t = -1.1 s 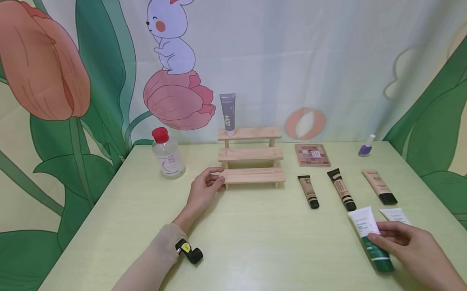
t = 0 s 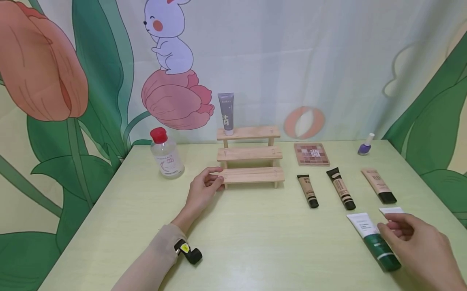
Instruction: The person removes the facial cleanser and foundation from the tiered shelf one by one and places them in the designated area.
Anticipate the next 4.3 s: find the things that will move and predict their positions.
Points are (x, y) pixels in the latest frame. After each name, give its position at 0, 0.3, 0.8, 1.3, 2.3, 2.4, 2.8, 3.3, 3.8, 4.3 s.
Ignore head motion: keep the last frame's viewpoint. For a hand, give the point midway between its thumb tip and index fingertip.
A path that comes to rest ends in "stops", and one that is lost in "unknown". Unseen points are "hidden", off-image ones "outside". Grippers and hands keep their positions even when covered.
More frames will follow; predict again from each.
gray-purple cleanser tube: (227, 113) (227, 113) (227, 113) (227, 113) (227, 114) (228, 114) (235, 114) (268, 105) (297, 107) (316, 135)
right hand: (370, 213) (358, 182) (305, 131) (254, 115) (227, 114) (228, 114) (235, 113) (265, 106) (291, 106) (310, 132)

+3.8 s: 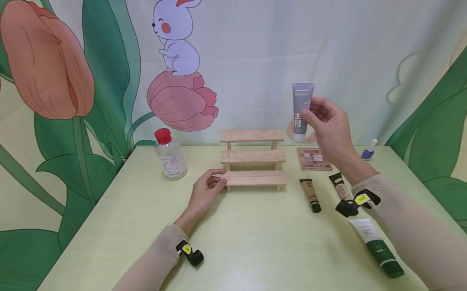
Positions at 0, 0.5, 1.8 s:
gray-purple cleanser tube: (301, 112) (320, 140) (330, 240)
right hand: (296, 110) (314, 136) (321, 219)

